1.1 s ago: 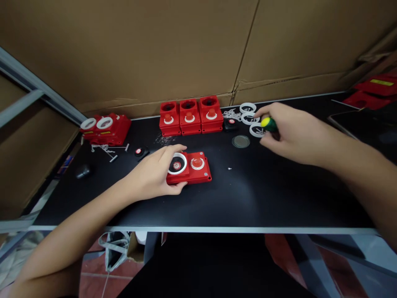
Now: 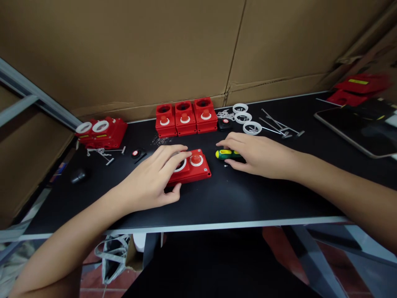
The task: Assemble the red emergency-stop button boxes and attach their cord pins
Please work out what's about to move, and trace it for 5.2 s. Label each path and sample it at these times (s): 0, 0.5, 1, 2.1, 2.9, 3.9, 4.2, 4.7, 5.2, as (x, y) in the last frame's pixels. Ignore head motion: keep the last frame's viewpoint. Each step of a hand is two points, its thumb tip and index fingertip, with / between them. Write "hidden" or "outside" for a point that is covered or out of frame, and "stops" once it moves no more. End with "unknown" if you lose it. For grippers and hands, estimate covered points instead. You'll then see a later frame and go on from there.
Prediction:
green and yellow screwdriver: (233, 155) (242, 154) stops
red emergency-stop button box: (189, 167) (189, 167) (187, 166) (185, 159) (181, 153) stops
white cord: hidden hidden hidden (246, 107) (215, 162) (192, 176) (192, 179) (178, 182) (180, 194)
white cord: hidden hidden hidden (241, 112) (215, 159) (204, 164) (200, 169) (199, 173) (216, 143)
left hand: (176, 180)/(192, 157) (173, 178)/(183, 152) (176, 182)/(182, 155) (170, 174)/(175, 145) (189, 187)/(211, 179) (178, 176)/(184, 183) (179, 180)/(187, 188) (168, 180)/(175, 193) (176, 182)/(183, 196)
right hand: (226, 160)/(215, 148) (256, 117)/(248, 118) (264, 112)/(257, 110) (254, 91)/(260, 85) (216, 163)/(222, 156) (224, 158)/(215, 160) (213, 171)/(207, 164) (216, 167)/(218, 168) (233, 124)/(231, 124)

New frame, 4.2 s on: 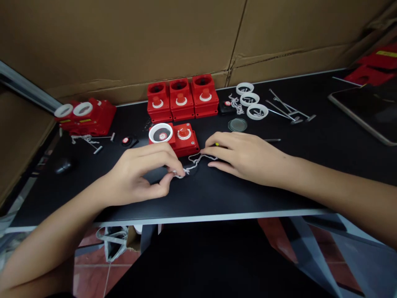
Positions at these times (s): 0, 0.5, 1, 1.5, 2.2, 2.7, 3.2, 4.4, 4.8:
white cord: (187, 170) (170, 174) (173, 187) (182, 178) (204, 185) stops
white cord: (197, 158) (196, 163) (215, 129) (213, 137) stops
small silver screw: (225, 154) (225, 154) (225, 154) (225, 154) (225, 154) (225, 154) hidden (206, 175) (201, 174)
left hand: (172, 171)/(181, 180) (158, 172)/(166, 188) (168, 174)/(176, 189) (184, 167)/(184, 169) (184, 181)/(192, 184) (188, 175)/(190, 174) (187, 173)/(187, 177) (193, 174)/(189, 176) (196, 176)/(190, 180)
right hand: (211, 161)/(204, 153) (214, 157)/(216, 156) (235, 107)/(233, 106) (210, 170)/(212, 163) (236, 182)/(246, 184) (233, 157)/(233, 158) (228, 159)/(230, 165) (208, 193)/(214, 176) (200, 192)/(218, 176)

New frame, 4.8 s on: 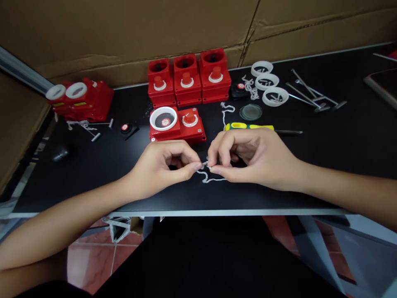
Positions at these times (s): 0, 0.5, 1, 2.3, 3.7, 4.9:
left hand: (202, 168)/(194, 172) (207, 168)/(195, 172) (204, 169)/(198, 173) (202, 169)/(200, 172) (213, 175)/(204, 170) (204, 172)/(202, 173)
right hand: (207, 188)/(227, 170) (206, 183)/(230, 166) (204, 183)/(229, 167) (206, 186)/(228, 169) (207, 187)/(213, 174) (206, 183)/(217, 180)

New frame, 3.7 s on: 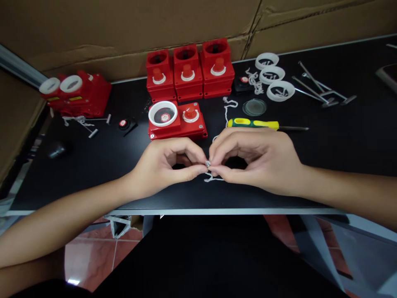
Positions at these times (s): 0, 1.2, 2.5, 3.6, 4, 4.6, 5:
green and yellow screwdriver: (261, 124) (261, 124) (261, 124) (259, 125) (271, 122) (316, 112) (309, 118)
white cord: (212, 178) (210, 177) (209, 177) (223, 179) (222, 178) stops
small silver screw: (208, 165) (208, 167) (206, 171) (202, 168) (198, 163) (195, 157) (195, 156)
left hand: (215, 173)/(205, 167) (205, 170)/(203, 171) (205, 178)/(197, 182) (206, 175)/(199, 175) (210, 174)/(193, 169) (207, 166)/(187, 163) (205, 167)/(186, 164)
right hand: (209, 186)/(214, 172) (207, 182)/(219, 179) (217, 178)/(215, 177) (243, 139)/(244, 120) unknown

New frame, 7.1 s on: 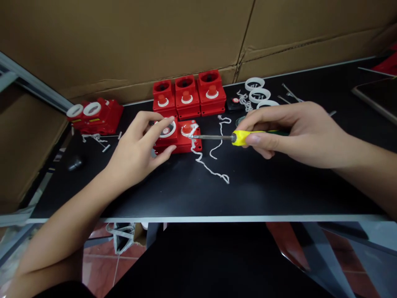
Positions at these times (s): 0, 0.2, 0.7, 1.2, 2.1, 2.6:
green and yellow screwdriver: (249, 138) (247, 133) (244, 132) (242, 134) (240, 137) (257, 124)
red emergency-stop button box: (177, 137) (177, 136) (172, 143) (169, 152) (172, 153) (183, 152)
small silver screw: (190, 137) (193, 128) (194, 126) (192, 129) (190, 133) (205, 124)
left hand: (169, 146)/(178, 121) (165, 144)/(176, 130) (158, 145)/(160, 143) (162, 149)/(165, 147) (170, 148)/(166, 146) (175, 168)/(180, 133)
right hand: (237, 147)/(233, 143) (238, 141)/(236, 137) (237, 137)/(238, 138) (235, 139)/(233, 139) (233, 145)/(230, 141) (251, 128)/(249, 127)

